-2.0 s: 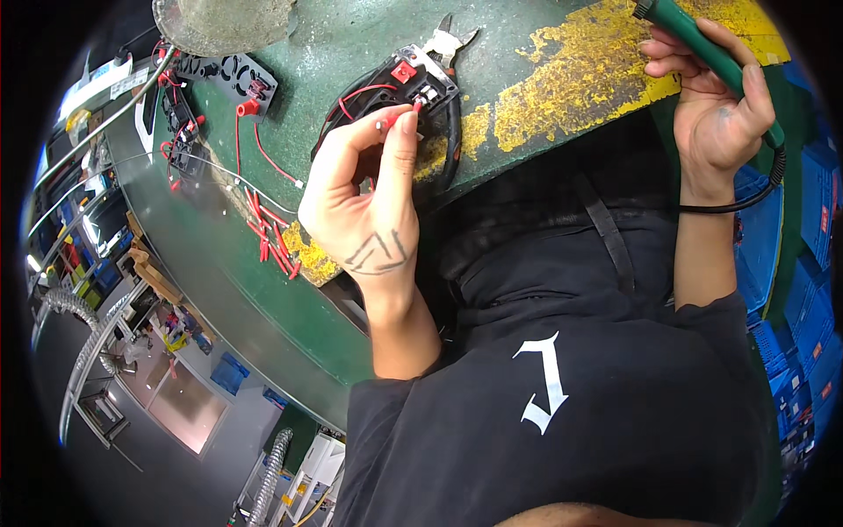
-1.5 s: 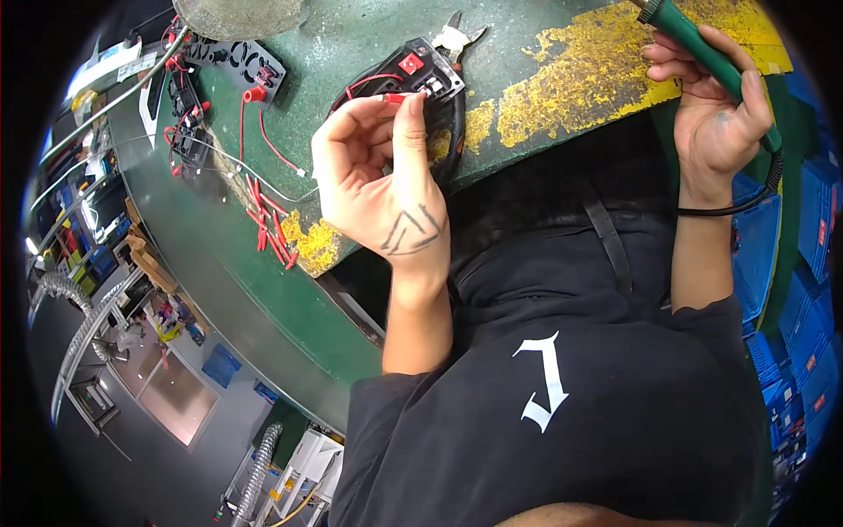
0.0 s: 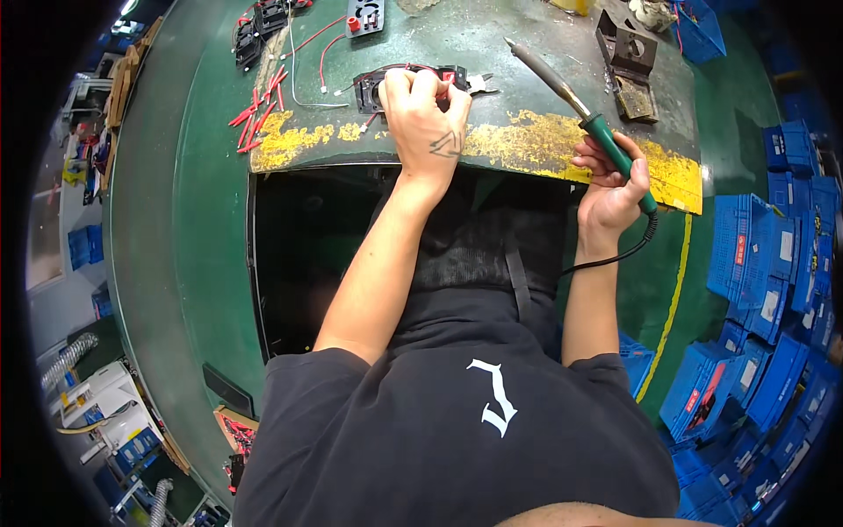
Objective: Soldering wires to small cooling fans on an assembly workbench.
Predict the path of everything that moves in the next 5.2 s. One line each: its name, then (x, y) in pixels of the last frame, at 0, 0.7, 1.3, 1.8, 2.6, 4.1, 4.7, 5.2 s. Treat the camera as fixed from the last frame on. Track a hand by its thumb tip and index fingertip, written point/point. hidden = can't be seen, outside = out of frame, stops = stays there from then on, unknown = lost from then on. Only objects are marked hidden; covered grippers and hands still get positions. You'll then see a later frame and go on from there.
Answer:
green-handled soldering iron: (589, 120) (590, 125) (588, 129) (583, 131) (582, 144) (575, 139) stops
silver solder wire: (292, 79) (292, 79) (292, 79) (292, 79) (329, 57) (343, 74) stops
left hand: (454, 88)/(445, 93) (451, 88)/(439, 88) (445, 85)/(433, 81) (313, 115)/(313, 100) (392, 86)/(397, 68) (411, 85)/(414, 69) stops
right hand: (641, 160)/(612, 132) (646, 167)/(615, 139) (647, 177)/(617, 149) (652, 182)/(620, 153) (666, 169)/(636, 153) (659, 154)/(628, 142) stops

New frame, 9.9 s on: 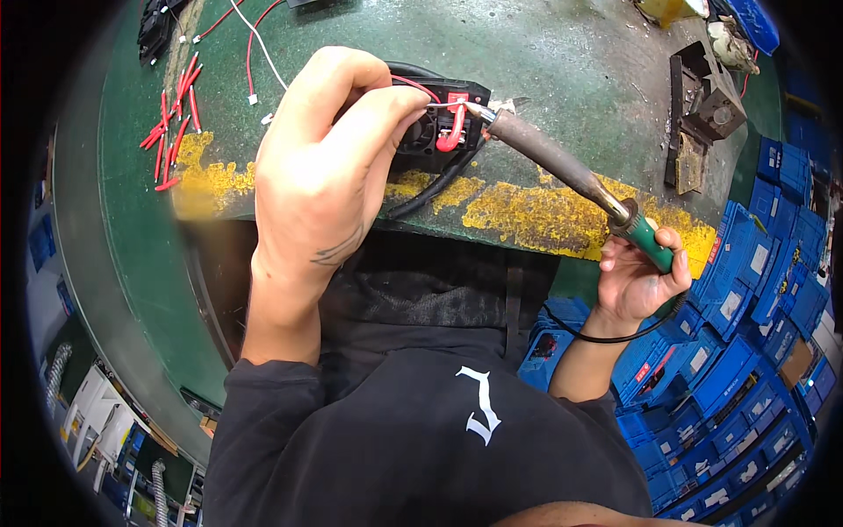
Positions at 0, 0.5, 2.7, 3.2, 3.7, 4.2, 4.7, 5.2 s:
green-handled soldering iron: (601, 192) (601, 193) (601, 194) (602, 194) (604, 194) (605, 194) (612, 180) (607, 176)
black dual-fan panel: (408, 117) (408, 117) (408, 117) (408, 117) (408, 117) (408, 117) (408, 117) (389, 108)
silver solder wire: (281, 82) (281, 81) (280, 80) (285, 80) (290, 80) (264, 76) (233, 58) (281, 46)

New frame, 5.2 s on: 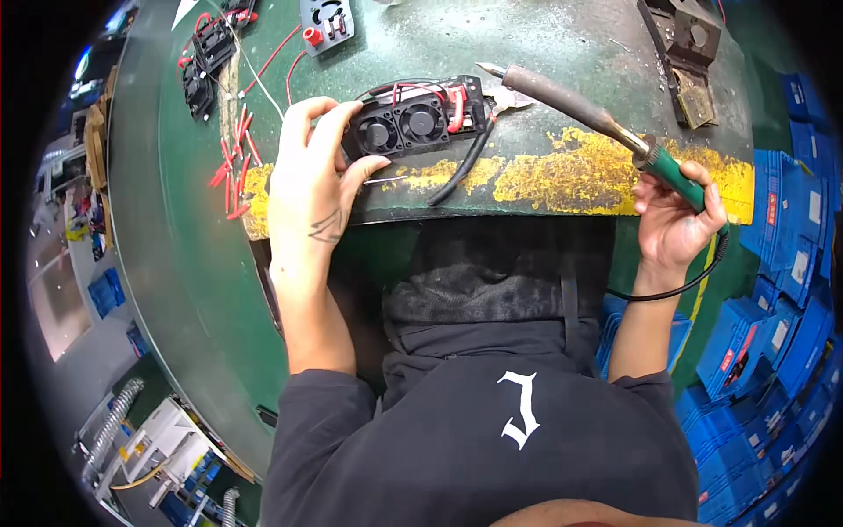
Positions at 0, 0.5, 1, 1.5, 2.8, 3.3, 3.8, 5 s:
black dual-fan panel: (411, 119) (404, 93) (398, 85) (409, 122) (131, 149) (166, 107) (149, 143) (149, 143)
black dual-fan panel: hidden outside outside outside outside outside outside (146, 83)
short thick red wire: (458, 112) (433, 73) (428, 55) (452, 119) (128, 129) (167, 90) (162, 91) hidden
left hand: (375, 163)/(356, 103) (350, 131)/(352, 80) (349, 113)/(348, 75) (370, 157)/(360, 107) (152, 136)/(144, 166) (183, 107)/(180, 123) (251, 10)/(227, 7) (161, 102)/(125, 102)

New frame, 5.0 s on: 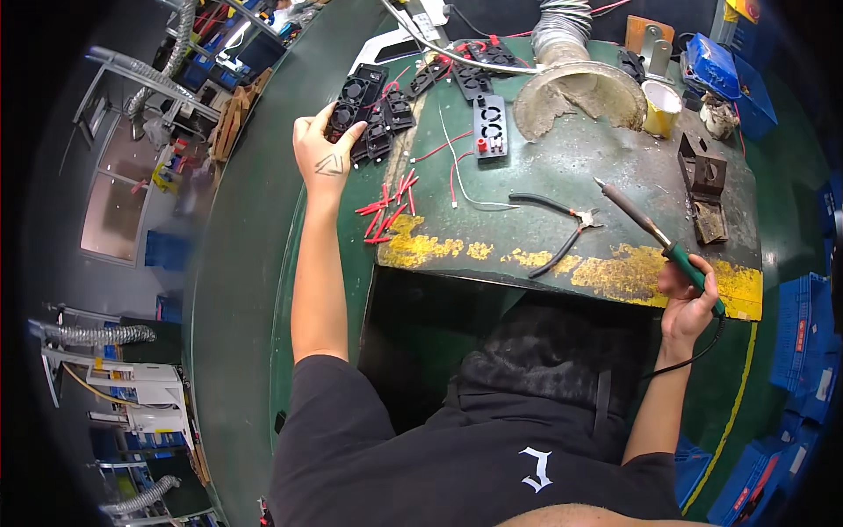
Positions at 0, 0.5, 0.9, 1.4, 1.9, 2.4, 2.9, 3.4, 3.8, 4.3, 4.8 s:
black dual-fan panel: (354, 104) (382, 126) (428, 178) (444, 227) (423, 236) (425, 243) (426, 245) (425, 243) (415, 230) (449, 223) (538, 228)
left hand: (364, 126)/(336, 104) (382, 172)/(344, 130) (425, 239)/(385, 166) (426, 211)/(419, 185) (393, 245)/(400, 216) (410, 284)/(395, 281) (421, 277)/(405, 275) (418, 272)/(386, 245) (416, 249)/(371, 233) (459, 223)/(461, 194) (559, 227)/(568, 202)
right hand: (712, 273)/(690, 253) (712, 263)/(692, 241) (716, 267)/(694, 244) (719, 273)/(697, 250) (721, 277)/(699, 255) (725, 283)/(704, 258) (726, 285)/(704, 260) (723, 284)/(700, 260) stops

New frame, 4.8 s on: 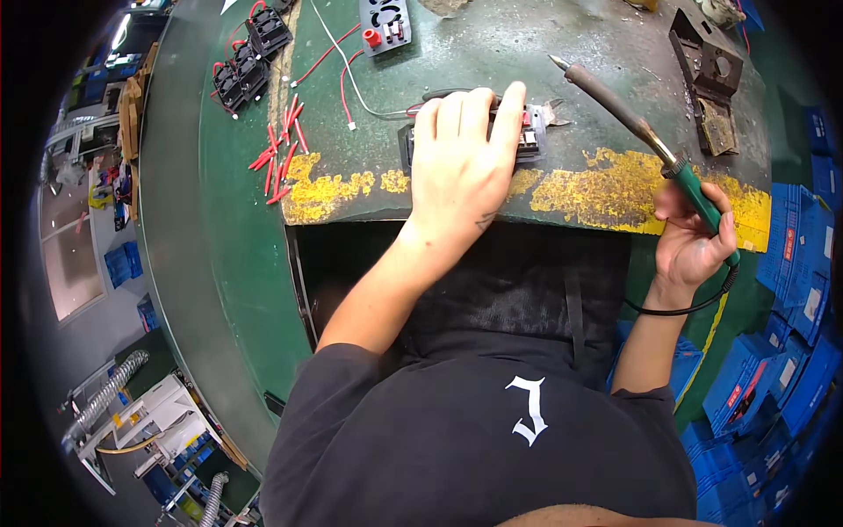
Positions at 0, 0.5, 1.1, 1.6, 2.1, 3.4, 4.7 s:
green-handled soldering iron: (662, 152) (662, 152) (672, 151) (673, 151) (675, 147) (617, 231) (625, 233)
silver solder wire: (354, 84) (354, 84) (354, 84) (358, 99) (332, 88) (335, 141) hidden
left hand: (506, 132)/(516, 95) (493, 159)/(497, 94) (433, 137)/(442, 96) (363, 106)/(360, 90) (330, 90)/(322, 81) (450, 183)/(458, 163) unknown

